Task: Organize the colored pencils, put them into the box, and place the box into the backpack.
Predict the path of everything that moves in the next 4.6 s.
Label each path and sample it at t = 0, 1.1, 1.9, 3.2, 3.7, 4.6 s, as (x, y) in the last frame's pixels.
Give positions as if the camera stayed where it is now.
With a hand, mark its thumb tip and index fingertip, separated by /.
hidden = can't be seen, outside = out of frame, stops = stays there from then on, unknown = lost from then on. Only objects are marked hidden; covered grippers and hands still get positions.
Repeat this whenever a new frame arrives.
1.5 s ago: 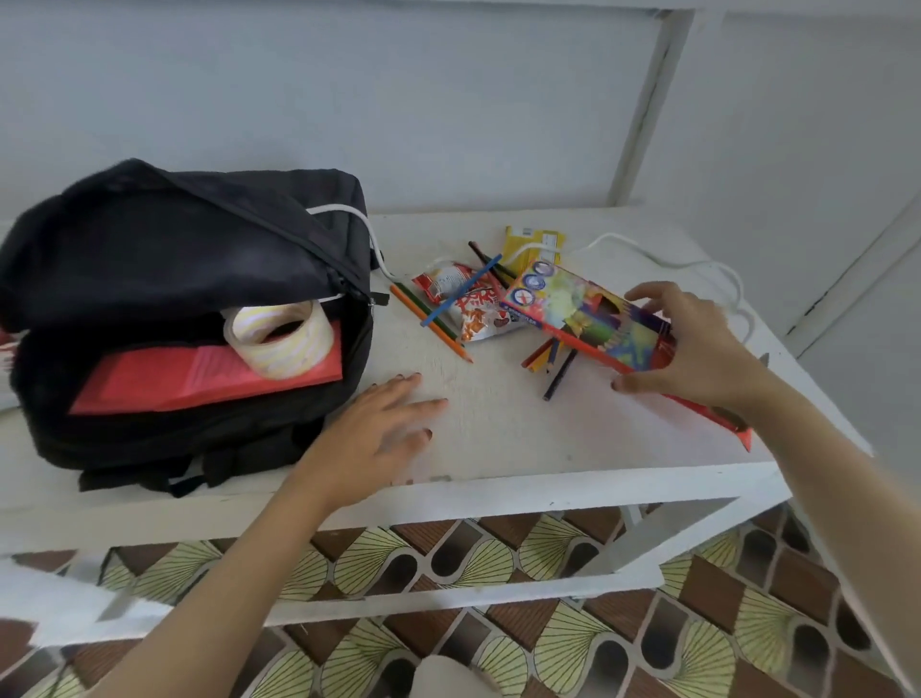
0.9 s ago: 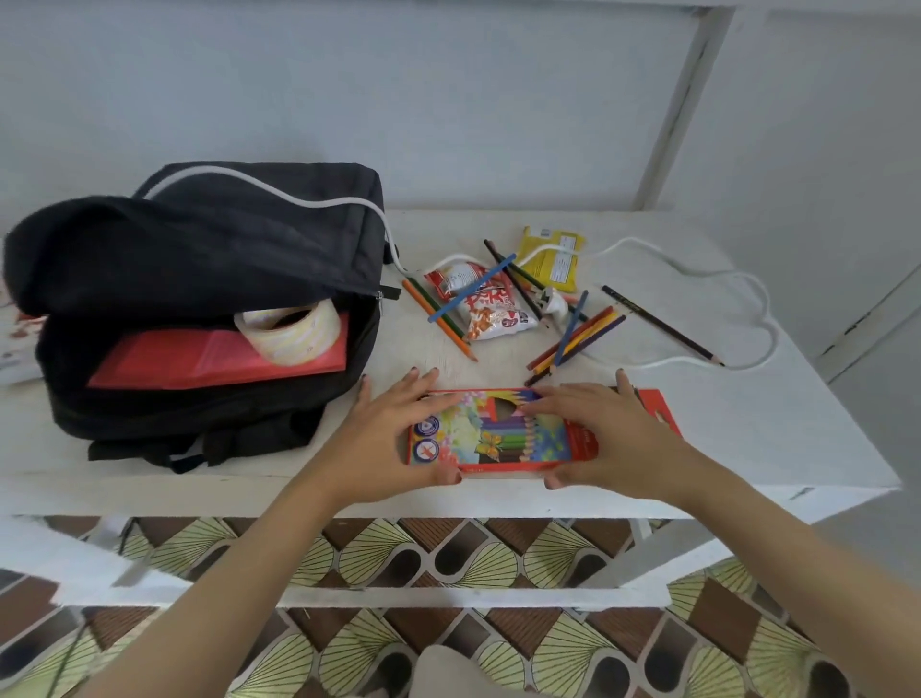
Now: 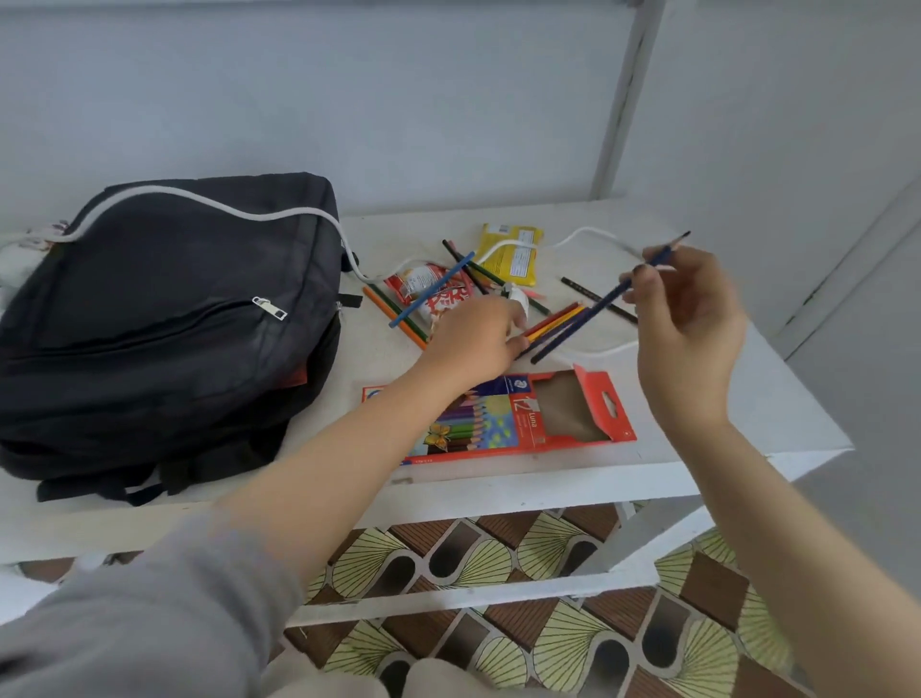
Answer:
red colored-pencil box: (492, 417) (469, 427) (469, 421) (474, 427) (477, 427) (459, 424)
dark blue pencil: (616, 292) (580, 411) (606, 375) (536, 386) (538, 388) (526, 397)
yellow pencil: (547, 331) (560, 302) (488, 311) (568, 295) (568, 363) (527, 378)
left hand: (528, 332)/(525, 314) (522, 326)/(520, 323) (487, 339)/(488, 340) (544, 330)/(551, 317) (534, 375)/(542, 368) (539, 438)/(519, 383)
right hand: (647, 269)/(645, 255) (549, 427)/(645, 349) (595, 380)/(677, 338) (608, 395)/(599, 364) (610, 395)/(605, 362) (570, 399)/(568, 355)

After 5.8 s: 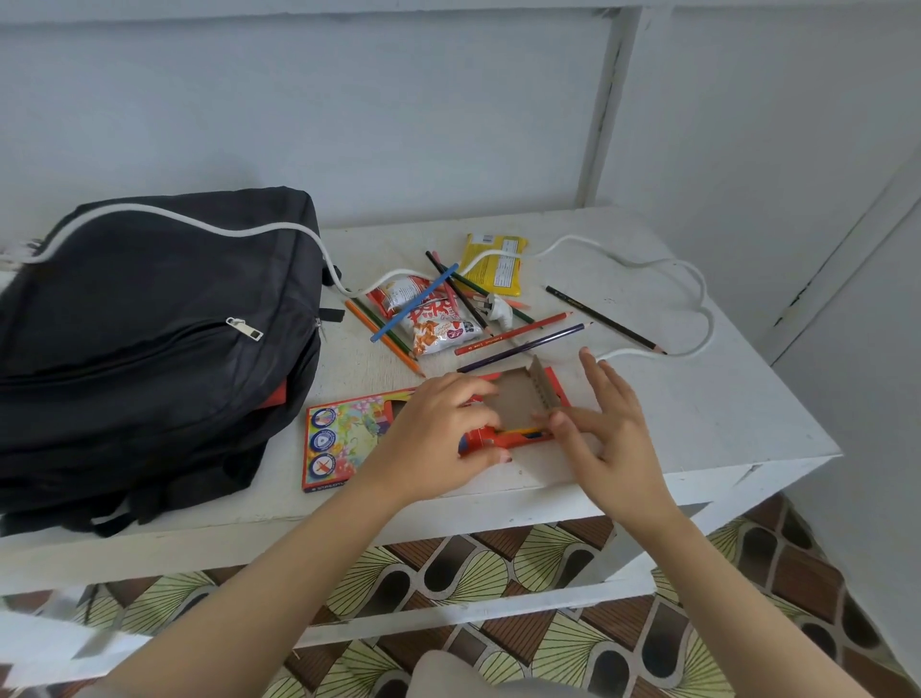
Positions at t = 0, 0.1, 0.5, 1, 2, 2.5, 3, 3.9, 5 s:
yellow pencil: (515, 430) (506, 402) stops
dark purple pencil: (521, 348) (521, 348) (523, 349) (569, 284) (586, 389) (572, 396) (518, 425) (517, 432) hidden
red pencil: (511, 332) (511, 332) (512, 334) (514, 276) (523, 322) (516, 318) (554, 349) (513, 423) (501, 425)
left hand: (512, 450)/(498, 428) (513, 432)/(507, 413) (481, 321)/(490, 308) (477, 314)/(482, 308) (492, 379)/(500, 368) (490, 379)/(495, 369) (512, 389)/(517, 377) (521, 443)/(499, 389) (502, 315)/(513, 314)
right hand: (553, 410)/(526, 410) (573, 380)/(548, 374) (563, 330)/(548, 308) (616, 299)/(620, 291) (606, 356)/(651, 339) (570, 407)/(644, 352) (574, 427)/(576, 411) (544, 425)/(563, 389) (653, 325)/(655, 333)

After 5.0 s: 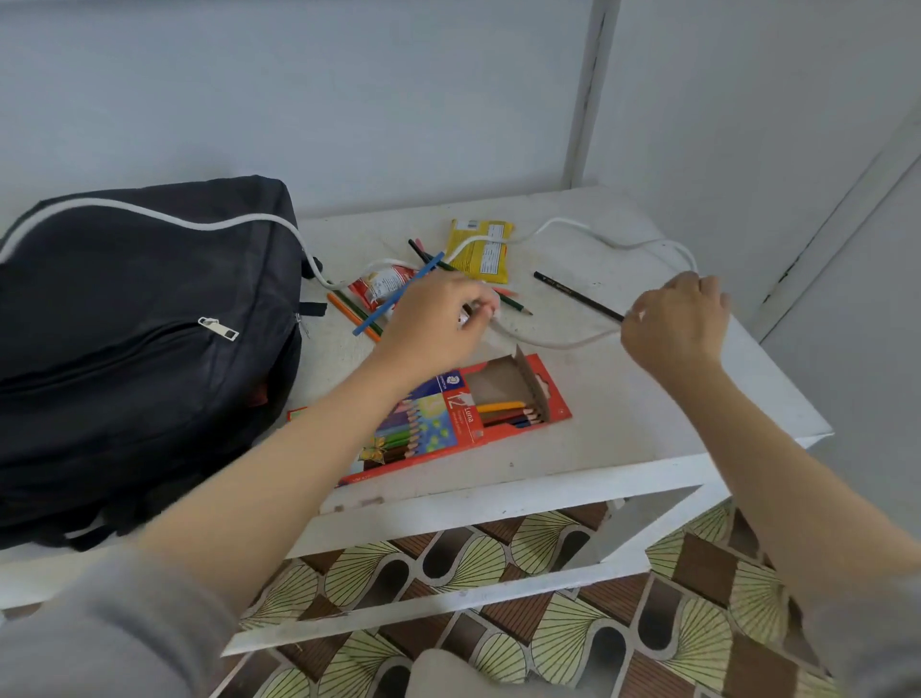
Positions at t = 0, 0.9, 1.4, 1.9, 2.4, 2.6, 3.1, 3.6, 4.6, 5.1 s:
dark brown pencil: (591, 302) (590, 328) (570, 353) (547, 354) (524, 383) (511, 401) (511, 400) hidden hidden hidden
dark green pencil: (479, 288) (531, 146) (493, 319) (498, 317) (531, 307) (539, 337) (504, 396) (485, 403) stops
black pencil: (432, 265) (432, 265) (432, 265) (432, 265) (432, 265) (432, 265) (432, 265) (432, 265) (442, 268) (528, 302)
light blue pencil: (399, 294) (399, 294) (399, 294) (399, 294) (399, 294) (399, 294) (399, 294) (399, 294) (392, 277) (451, 266)
left hand: (488, 303)/(500, 302) (527, 150)/(535, 125) (495, 285)/(492, 261) (499, 275)/(501, 249) (532, 310)/(550, 257) (543, 337)/(564, 299) (498, 399)/(516, 376) (486, 437)/(475, 399) (373, 307)/(374, 304) (462, 332)/(461, 325)
right hand: (643, 309)/(646, 316) (657, 288)/(678, 264) (613, 324)/(649, 305) (528, 398)/(623, 298) (560, 400)/(589, 356) (561, 404)/(575, 378) (559, 395)/(567, 361) (523, 407)/(508, 375) (487, 283)/(490, 289) (620, 250)/(619, 259)

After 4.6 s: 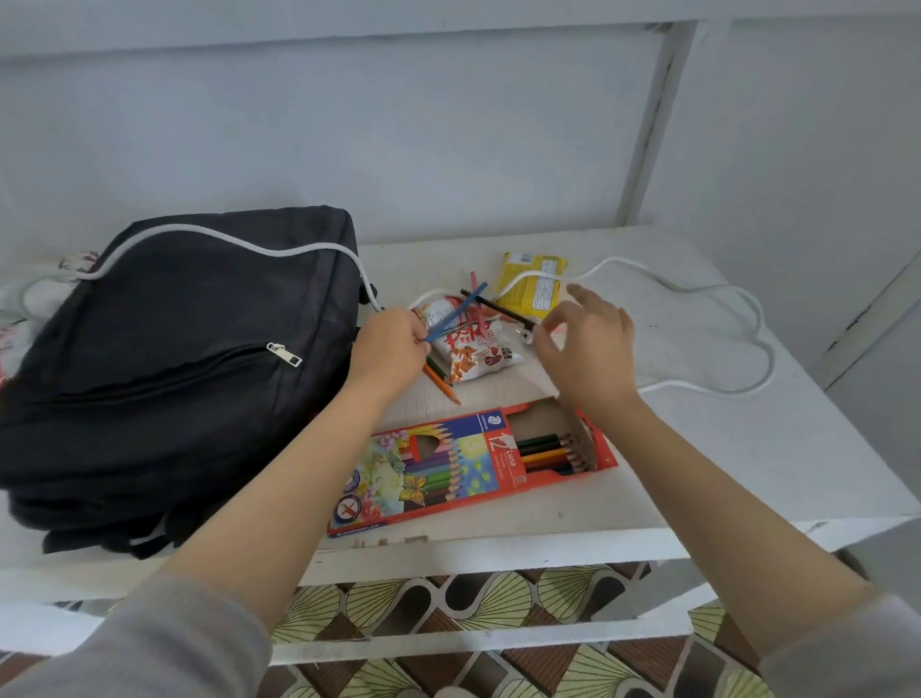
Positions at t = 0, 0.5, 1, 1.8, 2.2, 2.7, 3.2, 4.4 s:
black pencil: (504, 311) (600, 359) (599, 400) (584, 421) (572, 437) (554, 445) (545, 449) hidden
light blue pencil: (452, 315) (518, 314) (573, 364) (585, 405) (566, 424) (549, 431) hidden (521, 424)
pink pencil: (476, 299) (476, 299) (476, 299) (476, 299) (476, 299) (476, 299) (476, 299) (559, 291)
orange pencil: (432, 376) (432, 376) (432, 376) (432, 376) (432, 376) (432, 376) (432, 376) (442, 311)
left hand: (427, 339)/(428, 336) (517, 374)/(517, 367) (528, 405)/(532, 391) (526, 413)/(538, 398) (525, 433)/(511, 436) (535, 450)/(535, 424) (530, 441)/(518, 443) (440, 320)/(443, 310)
right hand: (543, 324)/(545, 329) (691, 304)/(692, 314) (661, 340)/(671, 334) (607, 427)/(665, 371) (609, 433)/(639, 399) (591, 448)/(614, 411) (566, 447)/(557, 422) (648, 267)/(626, 267)

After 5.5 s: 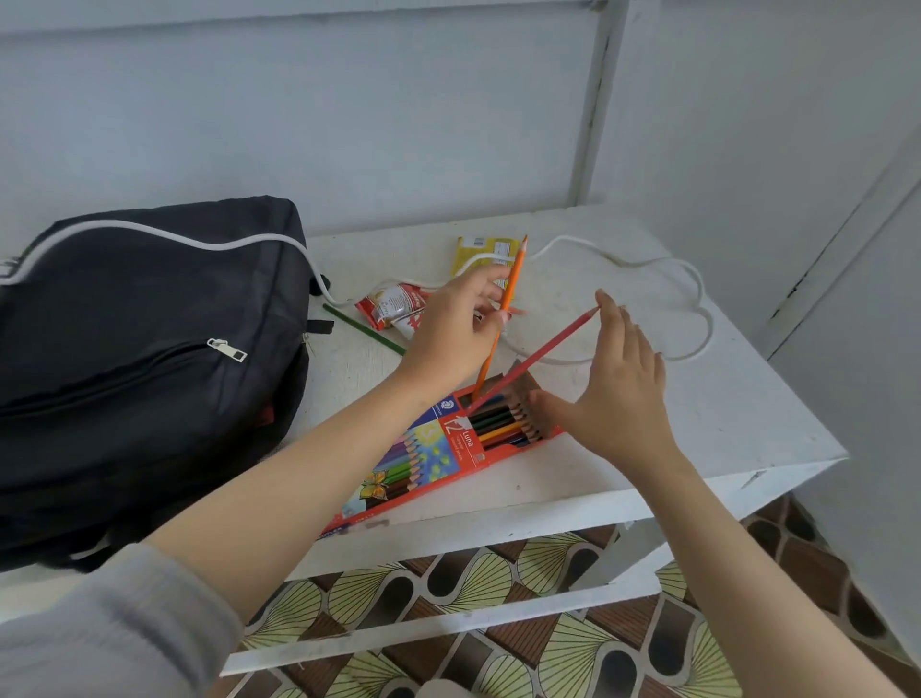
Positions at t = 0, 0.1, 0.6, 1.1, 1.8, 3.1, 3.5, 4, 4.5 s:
pink pencil: (532, 360) (533, 363) (516, 399) (497, 406) (476, 412) (476, 417) (476, 417) (476, 417) hidden
orange pencil: (499, 319) (508, 313) (527, 363) (485, 400) (473, 405) stops
peach pencil: (487, 307) (487, 307) (487, 307) (487, 307) (487, 307) (475, 290) (550, 271) (540, 360) (544, 361)
green pencil: (368, 332) (368, 332) (368, 332) (368, 332) (368, 332) (368, 338) (385, 327) (404, 310) (401, 261)
white and red snack packet: (420, 324) (420, 324) (420, 324) (420, 324) (420, 324) (420, 324) (442, 304) (448, 311) (423, 371)
left hand: (501, 309)/(508, 266) (507, 311)/(517, 265) (519, 362)/(539, 346) (477, 406)/(482, 402) (470, 467)/(462, 387) (377, 343)/(391, 332) (376, 328)/(380, 324) (388, 314)/(395, 302) (397, 230)/(399, 223)
right hand: (524, 383)/(603, 290) (543, 381)/(607, 296) (548, 396)/(575, 349) (555, 400)/(564, 385) (511, 422)/(515, 391) (536, 284)/(532, 288) (650, 242)/(644, 240) (627, 317)/(619, 316) (617, 309)/(618, 304)

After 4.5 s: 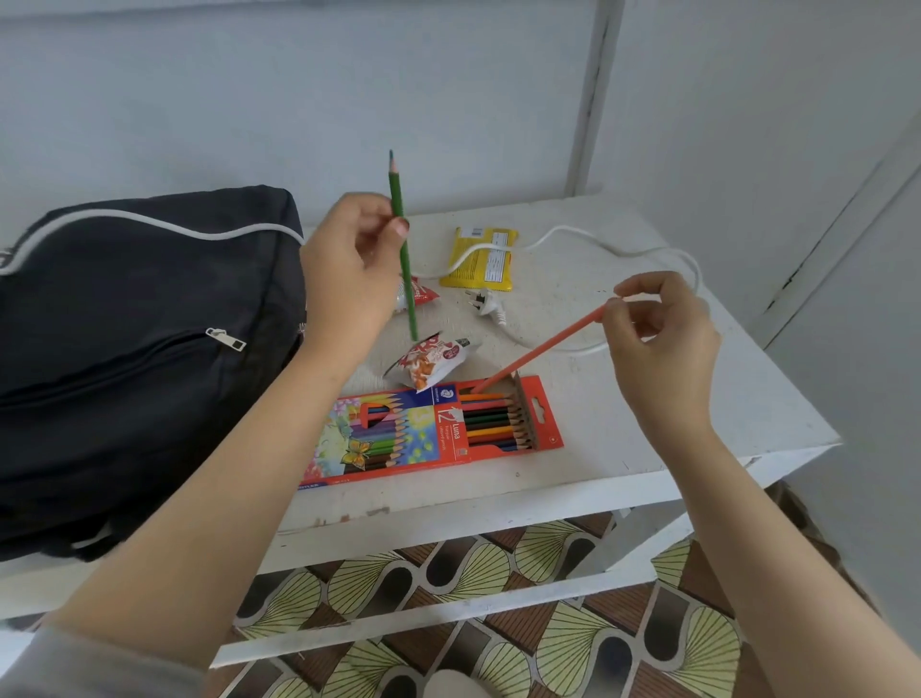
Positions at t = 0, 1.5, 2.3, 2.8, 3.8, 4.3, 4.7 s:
peach pencil: (544, 348) (537, 374) (505, 392) (496, 393) (489, 391) (479, 401) (477, 415)
green pencil: (401, 248) (560, 324) (489, 385) (488, 385) (488, 383) (488, 392) (493, 404)
left hand: (397, 218)/(398, 211) (567, 321)/(575, 307) (471, 399)/(476, 394) (481, 429)/(485, 360) (481, 428)/(483, 368) (473, 464)/(481, 397) (473, 482)/(461, 395)
right hand: (616, 297)/(617, 291) (554, 406)/(611, 347) (560, 413)/(569, 382) (562, 407)/(564, 370) (560, 406)/(543, 358) (524, 430)/(525, 399) (516, 454)/(527, 405)

